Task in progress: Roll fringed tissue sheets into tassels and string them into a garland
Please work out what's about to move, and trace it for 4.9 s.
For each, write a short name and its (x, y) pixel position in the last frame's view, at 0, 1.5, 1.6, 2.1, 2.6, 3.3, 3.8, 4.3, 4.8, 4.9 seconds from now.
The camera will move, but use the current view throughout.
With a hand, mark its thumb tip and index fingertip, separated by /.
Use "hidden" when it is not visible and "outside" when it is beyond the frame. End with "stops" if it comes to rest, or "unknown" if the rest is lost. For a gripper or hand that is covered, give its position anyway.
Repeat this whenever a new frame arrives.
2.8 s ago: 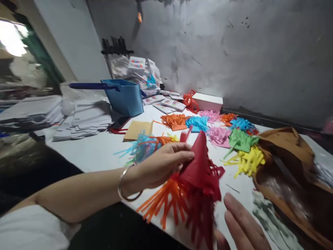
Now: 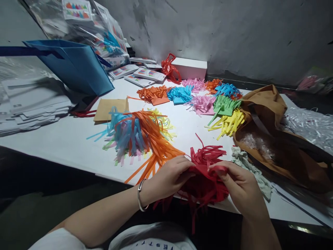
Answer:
stack of dark red fringed tissue sheets: (203, 181) (206, 173) (206, 173) (206, 172) (206, 172) (207, 171) (208, 170) stops
left hand: (193, 173)/(199, 172) (190, 174)/(200, 173) (191, 175)/(200, 172) (193, 176)/(196, 180) (193, 177)/(196, 179) (193, 176)/(199, 173) (195, 177)/(202, 172) (197, 173)/(202, 170) (197, 171)/(201, 172) (198, 173)/(203, 173)
right hand: (215, 170)/(208, 171) (201, 192)/(202, 191) (197, 194)/(201, 190) (197, 190)/(200, 187) (206, 189)/(202, 189) (209, 190)/(204, 186) (207, 184)/(207, 182) (207, 175)/(205, 177) stops

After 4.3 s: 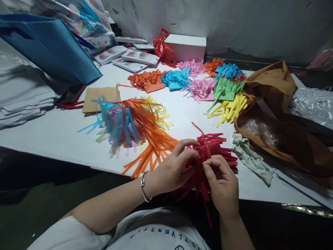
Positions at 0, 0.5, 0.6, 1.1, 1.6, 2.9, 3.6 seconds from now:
left hand: (195, 163)/(200, 161) (195, 161)/(198, 162) (196, 163)/(201, 164) (196, 162)/(203, 165) (196, 163)/(203, 165) (195, 161)/(198, 166) (195, 164)/(200, 167)
right hand: (206, 165)/(204, 167) (205, 165)/(203, 166) (205, 164)/(204, 167) (203, 165)/(201, 167) (204, 164)/(202, 169) (204, 170)/(204, 170) (214, 160)/(207, 151)

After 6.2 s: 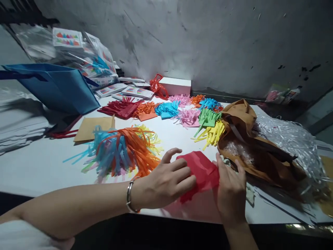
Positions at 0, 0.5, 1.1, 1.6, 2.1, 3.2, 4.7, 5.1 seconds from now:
red fringed tissue sheet: (199, 174) (202, 193) (222, 174) (186, 185) (189, 184) (189, 185) (188, 183) (186, 182)
left hand: (189, 180)/(192, 185) (188, 178)/(192, 178) (191, 209)/(193, 215) (156, 182)/(159, 169) (178, 210)/(185, 191) (175, 198)/(181, 200) (177, 173)/(179, 177) (177, 174)/(179, 176)
right hand: (219, 172)/(215, 154) (225, 183)/(232, 170) (250, 168)/(245, 158) (201, 196)/(193, 186) (225, 203)/(223, 195) (221, 199)/(232, 186) (199, 176)/(199, 180) (194, 193)/(188, 188)

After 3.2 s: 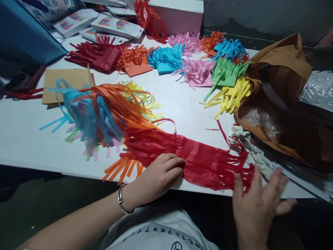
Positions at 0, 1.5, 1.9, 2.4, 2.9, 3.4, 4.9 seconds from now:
red fringed tissue sheet: (195, 160) (194, 156) (192, 156) (191, 161) (194, 161) (190, 160) (192, 166)
left hand: (179, 172)/(185, 174) (181, 145)/(183, 148) (181, 145)/(183, 148) (186, 166)/(186, 167) (183, 152)/(178, 158) (187, 162)/(186, 163) (184, 162)/(182, 166)
right hand: (232, 175)/(250, 165) (208, 150)/(207, 153) (201, 168)/(194, 162) (200, 170)/(193, 165) (208, 159)/(208, 160) (194, 165)/(190, 163) (205, 167)/(200, 166)

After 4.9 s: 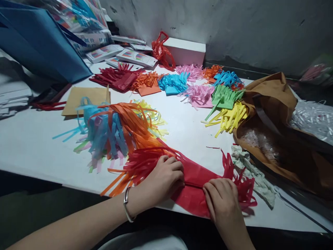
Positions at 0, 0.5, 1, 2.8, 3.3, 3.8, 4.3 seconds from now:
red fringed tissue sheet: (193, 185) (195, 184) (195, 179) (252, 178) (240, 179) (230, 179) (228, 195)
left hand: (185, 180)/(182, 185) (189, 180)/(185, 183) (191, 192)/(188, 194) (270, 179)/(261, 185) (247, 137)/(245, 141) (263, 139)/(258, 143) (259, 179)/(243, 185)
right hand: (206, 187)/(201, 186) (206, 186)/(200, 185) (204, 179)/(197, 182) unknown

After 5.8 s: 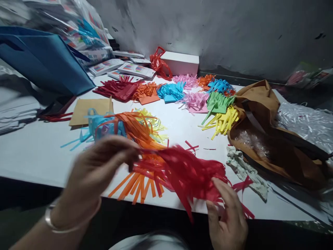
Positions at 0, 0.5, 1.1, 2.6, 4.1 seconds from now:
red fringed tissue sheet: (174, 167) (117, 122) (120, 121) stops
red fringed tissue sheet: (209, 179) (206, 172) (205, 180) (192, 182) (192, 191)
left hand: (134, 152)/(136, 149) (109, 121)/(87, 103) (181, 188)/(193, 185) (177, 173)/(176, 179) (179, 177)/(174, 182)
right hand: (206, 200)/(211, 183) (200, 189)/(199, 177) (241, 184)/(259, 173) (204, 187)/(201, 185) (204, 185)/(203, 185)

